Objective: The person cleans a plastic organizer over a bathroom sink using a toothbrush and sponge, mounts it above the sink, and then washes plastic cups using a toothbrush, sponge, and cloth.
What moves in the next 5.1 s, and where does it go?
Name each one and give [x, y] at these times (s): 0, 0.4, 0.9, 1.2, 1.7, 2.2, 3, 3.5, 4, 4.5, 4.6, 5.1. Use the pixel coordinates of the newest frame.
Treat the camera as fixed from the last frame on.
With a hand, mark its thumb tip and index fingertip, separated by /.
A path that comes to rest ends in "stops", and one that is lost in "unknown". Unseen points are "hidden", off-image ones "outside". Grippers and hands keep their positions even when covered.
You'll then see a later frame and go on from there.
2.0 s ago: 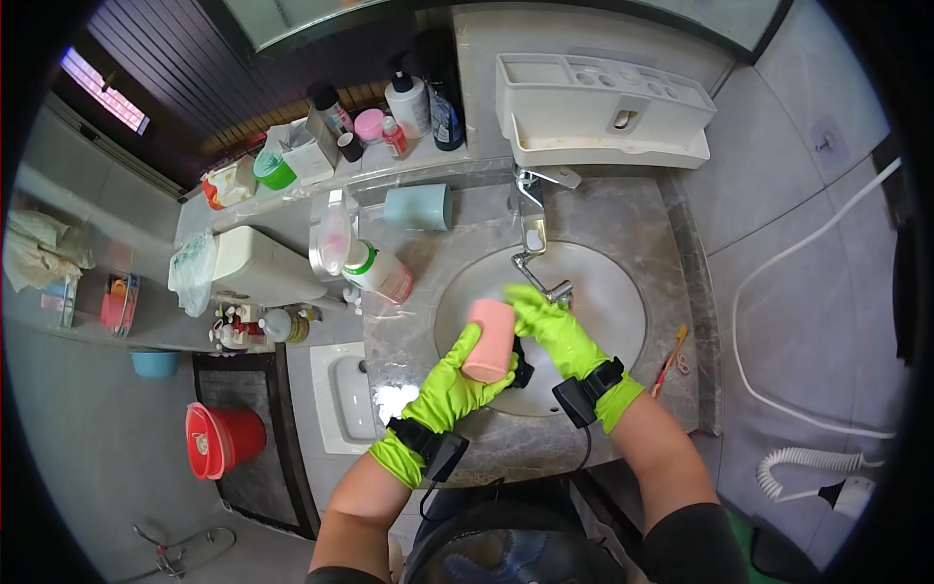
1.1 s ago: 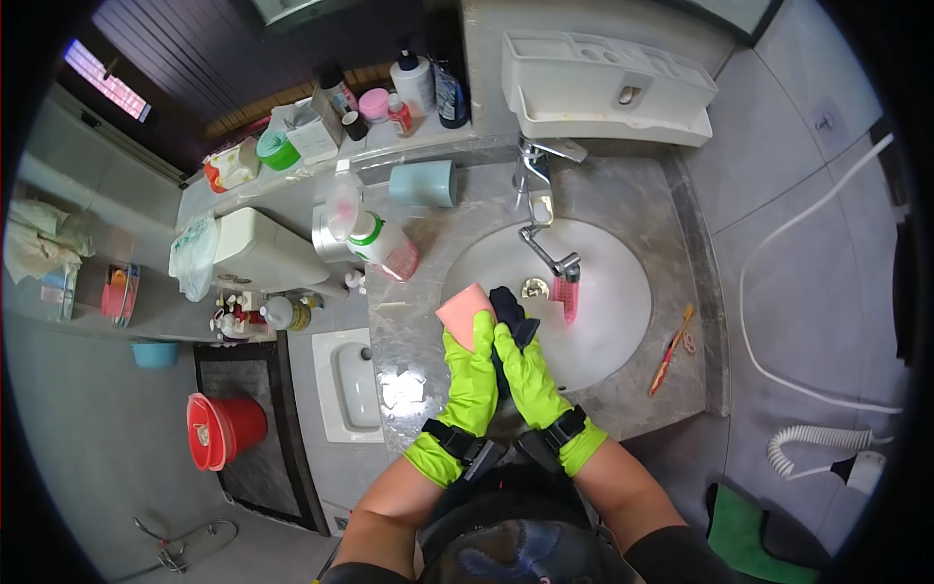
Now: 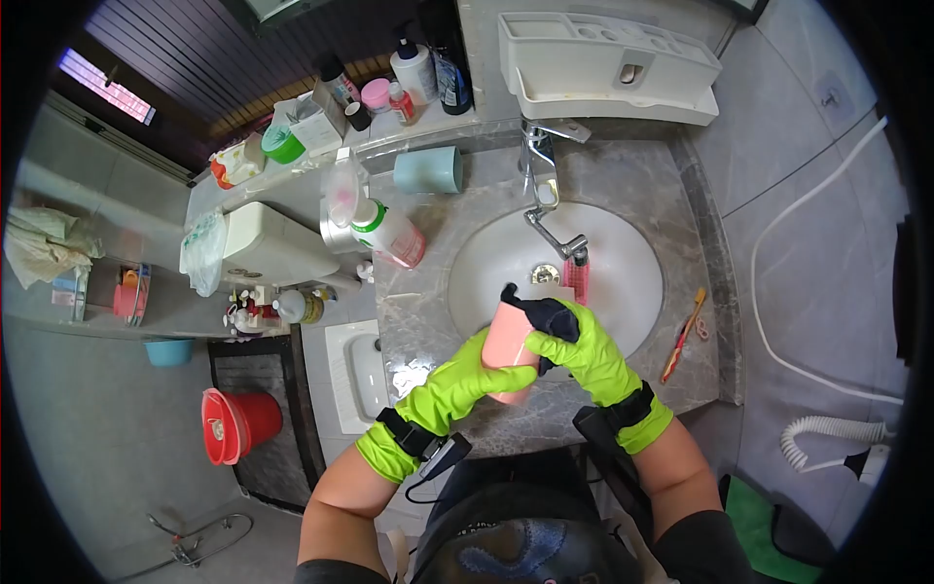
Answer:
pink plastic cup: [511, 350] [524, 322] [521, 315] [511, 324] [487, 313] [478, 371] [406, 351] [453, 345] [450, 350] [459, 340] [460, 342] [463, 349]
dark cleaning cloth: [547, 317] [569, 302] [549, 296] [541, 294] [538, 316] [509, 338] [550, 311] stops
pink scrub brush: [575, 280] [575, 280] [575, 280] [575, 280] [575, 280] [575, 280] [553, 269] [461, 307] [424, 329] [466, 297] [465, 298] [441, 305]
left hand: [532, 376]/[534, 337] [524, 328]/[529, 309] [540, 350]/[523, 302] [484, 288]/[536, 309] [481, 321]/[478, 304] [444, 361]/[453, 347] [439, 386]/[375, 349] [460, 367]/[425, 326] [463, 369]/[429, 328] [466, 370]/[432, 332] stops
right hand: [525, 341]/[521, 315] [552, 288]/[541, 279] [526, 291]/[530, 300] [550, 261]/[525, 277] [581, 294]/[522, 280] [519, 323]/[515, 311] [551, 287]/[558, 265] [473, 336]/[473, 290] [445, 345]/[429, 308] [473, 319]/[468, 290] [468, 312]/[464, 281] [445, 316]/[444, 288]

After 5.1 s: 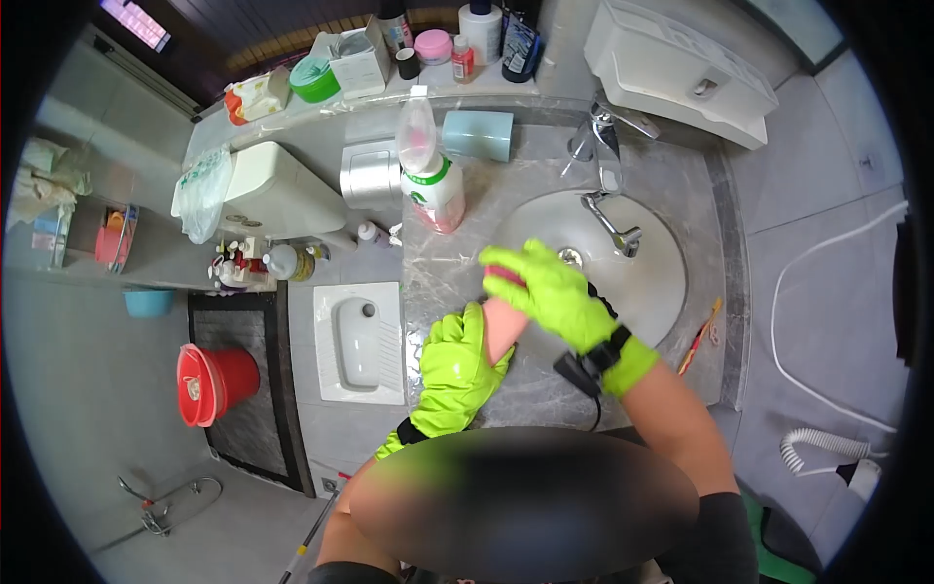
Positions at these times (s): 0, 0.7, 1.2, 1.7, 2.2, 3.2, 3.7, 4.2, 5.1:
pink plastic cup: [502, 327] [480, 333] [483, 336] [504, 359] [502, 359] [491, 348] [490, 356] [498, 368] [499, 349]
pink scrub brush: [505, 279] [498, 278] [502, 260] [520, 304] [496, 319] [528, 287] [525, 360] [491, 339] [541, 339]
left hand: [506, 348]/[476, 307] [489, 341]/[467, 326] [494, 343]/[474, 327] [508, 376]/[486, 330] [502, 376]/[487, 331] [491, 379]/[469, 325] [494, 380]/[470, 326] [486, 385]/[476, 333] [496, 391]/[483, 343]
right hand: [492, 290]/[492, 260] [479, 284]/[484, 240] [487, 274]/[497, 240] [506, 320]/[508, 286] [484, 321]/[500, 289] [510, 261]/[522, 249] [515, 358]/[522, 321] [491, 338]/[501, 310] [536, 306]/[535, 296]

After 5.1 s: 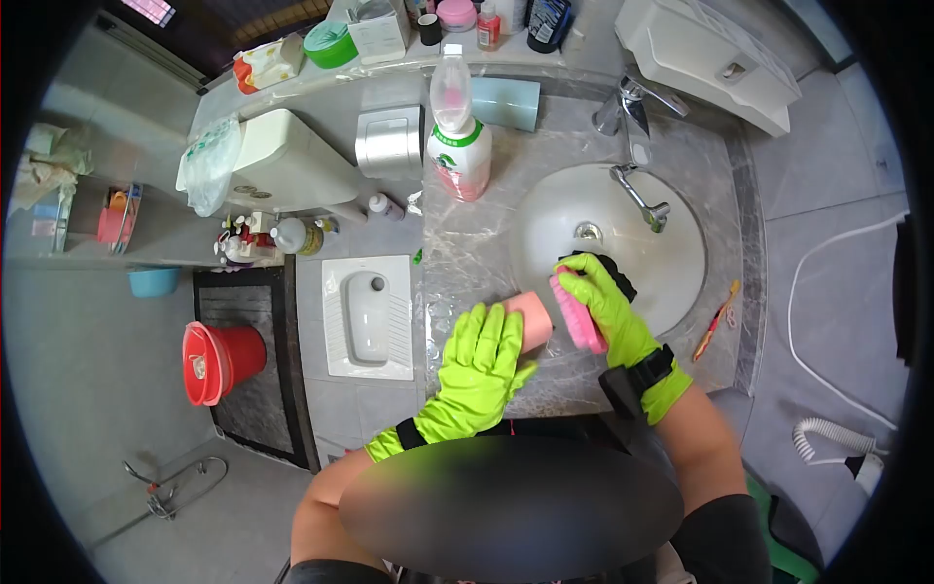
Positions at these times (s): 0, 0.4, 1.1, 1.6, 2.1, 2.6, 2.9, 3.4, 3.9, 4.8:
pink plastic cup: [525, 323] [519, 339] [518, 334] [520, 321] [522, 340] [504, 309] [506, 310] [517, 343] [565, 333] [556, 301]
pink scrub brush: [576, 311] [544, 309] [550, 324] [572, 316] [525, 299] [561, 263] [559, 265] [577, 267] [590, 281] [699, 298]
left hand: [519, 366]/[511, 315] [522, 352]/[507, 301] [514, 356]/[505, 304] [516, 354]/[494, 300] [515, 359]/[504, 311] [515, 337]/[481, 302] [515, 338]/[485, 303] [521, 368]/[501, 307] [548, 351]/[558, 289] [579, 316]/[553, 260]
right hand: [564, 279]/[561, 269] [517, 309]/[533, 273] [522, 319]/[534, 283] [553, 297]/[559, 275] [502, 300]/[518, 265] [537, 244]/[560, 219] [538, 258]/[553, 234] [560, 250]/[567, 230] [569, 292]/[565, 257] [691, 276]/[699, 246]

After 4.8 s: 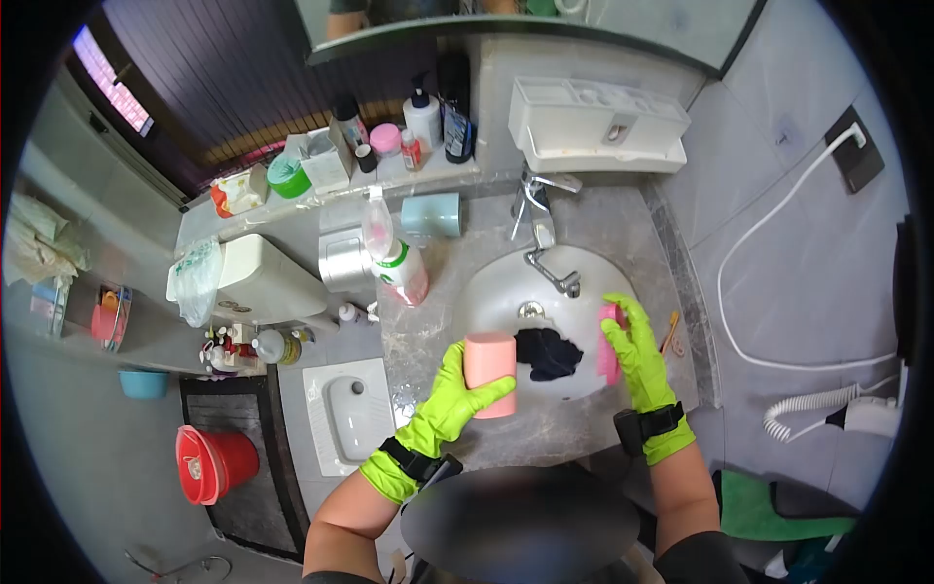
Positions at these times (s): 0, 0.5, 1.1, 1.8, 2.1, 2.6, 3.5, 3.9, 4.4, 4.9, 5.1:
pink plastic cup: [490, 374] [556, 346] [562, 331] [561, 329] [560, 330] [550, 328] [551, 366] [567, 367] [568, 336] [559, 340] [536, 344]
pink scrub brush: [610, 342] [577, 229] [635, 282] [617, 310] [585, 322] [643, 285] [670, 272] stops
left hand: [510, 381]/[484, 341] [534, 319]/[543, 322] [538, 312]/[561, 312] [545, 304]/[567, 310] [548, 293]/[552, 306] [540, 306]/[533, 313] [517, 325]/[545, 324] [536, 348]/[542, 338] [571, 312]/[576, 315] [578, 351]/[563, 323] [540, 328]/[545, 340]
right hand: [606, 325]/[610, 298] [561, 212]/[553, 200] [617, 289]/[624, 263] [624, 336]/[617, 305] [586, 355]/[574, 342] [648, 314]/[644, 285] [540, 390]/[557, 317] [562, 391]/[571, 327] [582, 326]/[577, 313] [575, 212]/[572, 172] [578, 216]/[570, 177]

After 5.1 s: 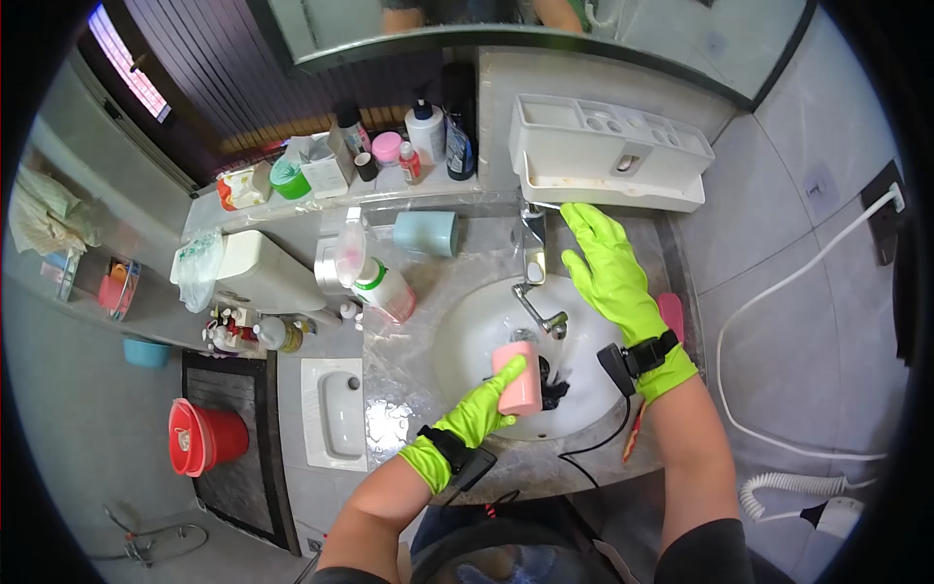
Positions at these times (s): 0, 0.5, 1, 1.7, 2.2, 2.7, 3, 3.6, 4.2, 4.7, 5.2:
pink plastic cup: [517, 378] [495, 396] [490, 447] [511, 409] [498, 407] [483, 413] [487, 412] [512, 418] [514, 430] [466, 432] [425, 457]
dark cleaning cloth: [549, 384] [549, 384] [518, 378] [589, 376] [541, 436] [531, 375] stops
orange and red toothbrush: [635, 431] [635, 431] [635, 431] [635, 431] [635, 431] [635, 431] [635, 431] [635, 431] [635, 431] [617, 388] [496, 354]
thin white sponge pad: hidden hidden hidden hidden hidden hidden hidden [544, 410] [517, 436] [461, 438] [423, 453]
left hand: [521, 364]/[528, 374] [509, 414]/[504, 377] [493, 474]/[491, 400] [515, 448]/[509, 381] [501, 452]/[503, 388] [488, 451]/[478, 391] [491, 449]/[487, 395] [513, 454]/[518, 411] [513, 467]/[514, 407] [472, 474]/[464, 410] [439, 484]/[425, 429]
right hand: [573, 254]/[568, 210] [598, 262]/[573, 224] [542, 398]/[540, 385] [619, 367]/[609, 366] [543, 433]/[535, 422] [547, 363]/[543, 359] [580, 377]/[569, 363] [575, 428]/[559, 409] [576, 431]/[578, 388] [627, 405]/[614, 382] [511, 363]/[491, 347]

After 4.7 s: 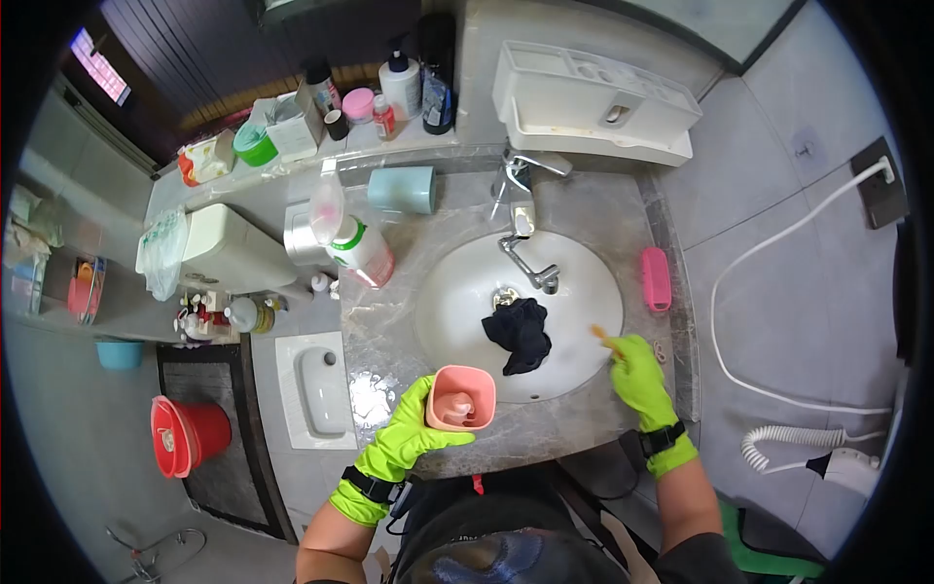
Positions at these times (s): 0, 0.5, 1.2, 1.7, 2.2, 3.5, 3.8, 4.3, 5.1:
pink plastic cup: [461, 399] [418, 430] [463, 411] [485, 406] [489, 403] [496, 381] [481, 376] [417, 389] [433, 432]
orange and red toothbrush: [610, 345] [480, 315] [652, 353] [535, 401] hidden hidden [520, 402] [574, 373] [512, 318]
thin white sponge pad: [457, 406] [416, 426] [461, 412] [485, 417] hidden hidden hidden [553, 348] [533, 349]
left hand: [472, 443]/[456, 376] [436, 457]/[415, 399] [466, 442]/[455, 376] [482, 445]/[473, 365] [464, 389]/[479, 383] [490, 364]/[487, 359] [459, 348]/[474, 345] [371, 333]/[418, 339] [391, 377]/[439, 385]
right hand: [620, 361]/[606, 338] [494, 324]/[473, 309] [658, 369]/[657, 346] [583, 437]/[553, 397] [540, 403]/[520, 388] [541, 396]/[530, 387] [531, 407]/[510, 401] [598, 391]/[579, 375] [530, 335]/[529, 324]

